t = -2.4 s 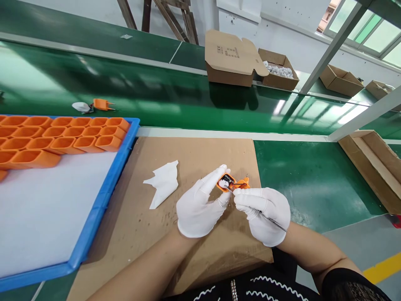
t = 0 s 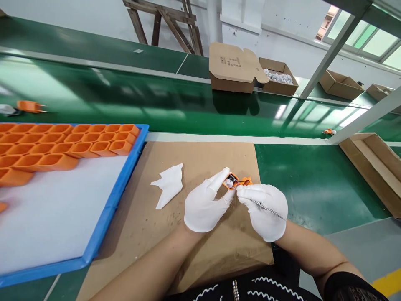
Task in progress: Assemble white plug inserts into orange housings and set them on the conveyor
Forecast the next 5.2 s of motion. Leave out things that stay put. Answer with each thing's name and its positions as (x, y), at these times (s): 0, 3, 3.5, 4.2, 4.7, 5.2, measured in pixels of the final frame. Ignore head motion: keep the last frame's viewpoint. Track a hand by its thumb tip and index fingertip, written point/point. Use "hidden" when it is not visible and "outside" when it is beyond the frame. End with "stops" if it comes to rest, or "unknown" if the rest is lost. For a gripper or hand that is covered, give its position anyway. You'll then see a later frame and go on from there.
orange housing with wired plug fitted: (235, 181) (103, 128) stops
metal tweezers: (263, 207) hidden (273, 155) (246, 180) (248, 182) (250, 191)
empty orange housing: hidden outside (66, 197) (202, 172) (209, 180) (221, 186)
orange plug cap with wired circuit insert: (329, 132) (272, 136) (257, 175) (235, 199) (238, 195) (239, 201)
left hand: (228, 186)/(229, 169) outside unknown
right hand: (242, 197)/(236, 197) (269, 136)/(269, 131) (251, 161)/(249, 170) (237, 186)/(234, 175) stops

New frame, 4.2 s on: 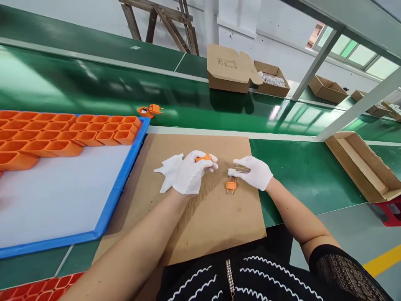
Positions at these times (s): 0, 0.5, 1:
empty orange housing: (202, 159) (209, 166) (219, 172)
left hand: (214, 163)/(206, 162) (224, 168)/(211, 164) (234, 169)/(224, 175)

